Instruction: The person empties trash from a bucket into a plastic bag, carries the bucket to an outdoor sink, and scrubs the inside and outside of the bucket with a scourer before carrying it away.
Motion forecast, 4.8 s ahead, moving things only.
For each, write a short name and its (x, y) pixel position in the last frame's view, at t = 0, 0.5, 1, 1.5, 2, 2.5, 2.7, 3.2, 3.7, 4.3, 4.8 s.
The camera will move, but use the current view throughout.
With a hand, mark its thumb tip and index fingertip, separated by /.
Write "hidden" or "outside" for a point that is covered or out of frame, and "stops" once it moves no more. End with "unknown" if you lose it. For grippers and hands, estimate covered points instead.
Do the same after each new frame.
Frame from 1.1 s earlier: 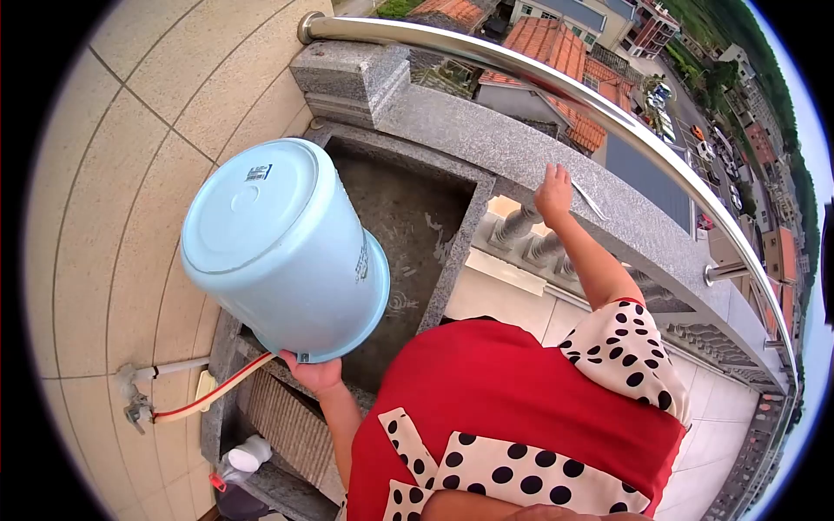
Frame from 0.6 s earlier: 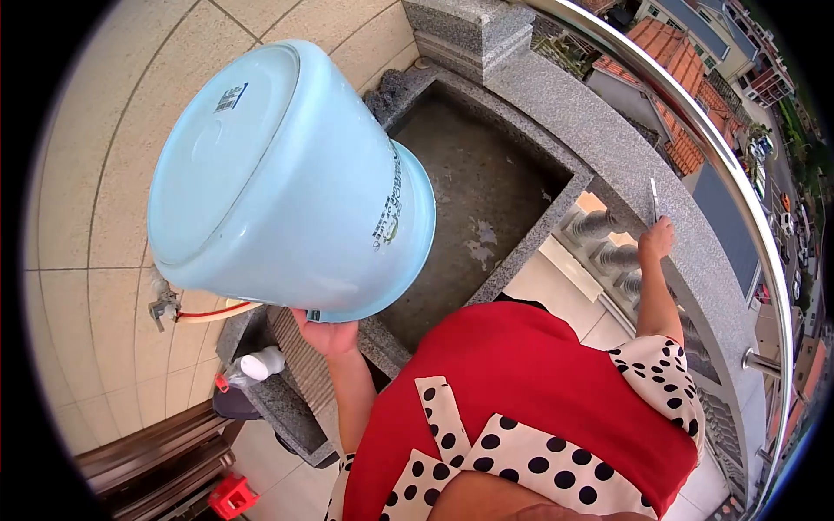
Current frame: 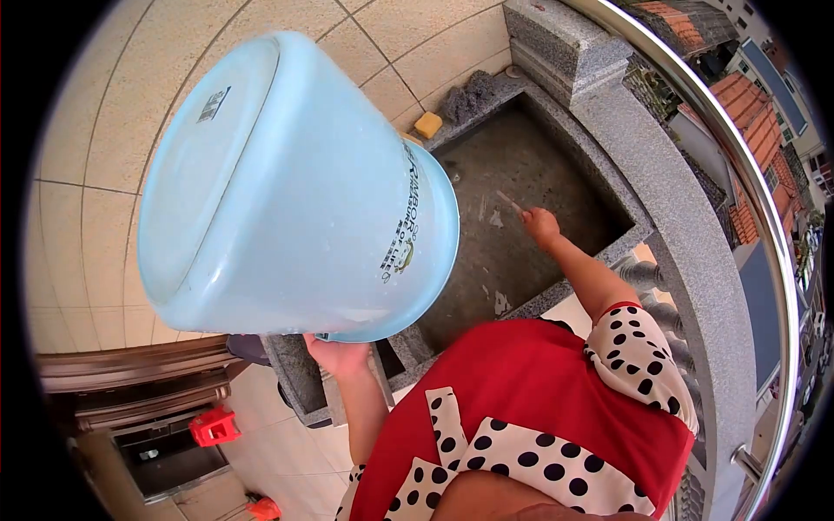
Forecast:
light blue plastic bucket: (300, 195) (293, 225) (249, 244) (236, 323) (235, 446) outside outside outside outside outside outside
thin metal knife-like tool: (513, 204) (492, 248) (503, 233) (505, 229) (474, 258) (347, 390) (329, 397) (283, 410) (276, 447) hidden hidden
left hand: (308, 318)/(319, 288) (309, 333)/(317, 305) (294, 352)/(296, 322) (284, 394)/(280, 367) (293, 494)/(276, 476) outside outside outside outside outside outside
right hand: (525, 212)/(530, 215) (511, 253)/(509, 248) (518, 240)/(518, 237) (524, 232)/(521, 226) (499, 245)/(495, 239) (368, 362)/(360, 356) (345, 375)/(338, 370) (293, 395)/(289, 392) (281, 434)/(279, 431) (335, 426)/(338, 424) (319, 434)/(323, 433)

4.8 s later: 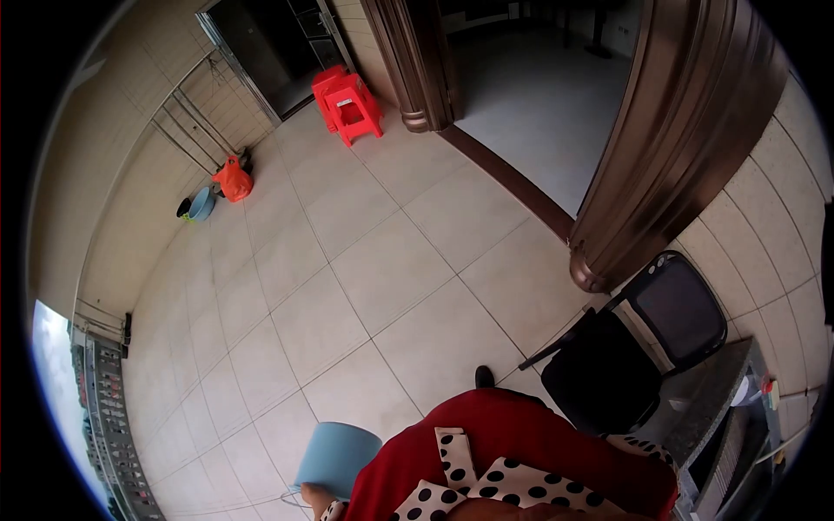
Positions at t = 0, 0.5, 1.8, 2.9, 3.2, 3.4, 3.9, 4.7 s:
light blue plastic bucket: (334, 457) (321, 377) (349, 194) (369, 114) (355, 105) (356, 98) (357, 112) (377, 135)
thin metal knife-like tool: hidden hidden (528, 182) hidden hidden (525, 124) (487, 111) (473, 112)
left hand: (301, 476)/(309, 478) (279, 385)/(295, 397) (316, 187)/(322, 199) (348, 131)/(355, 132) (351, 123)/(354, 122) (352, 113)/(356, 112) (354, 127)/(356, 126) (381, 145)/(383, 146)
right hand: (572, 429)/(573, 433) (541, 377)/(540, 383) (527, 187)/(524, 192) (529, 167)/(533, 168) (530, 140)/(533, 143) (525, 125)/(528, 130) (490, 108)/(492, 112) (473, 108)/(475, 111)

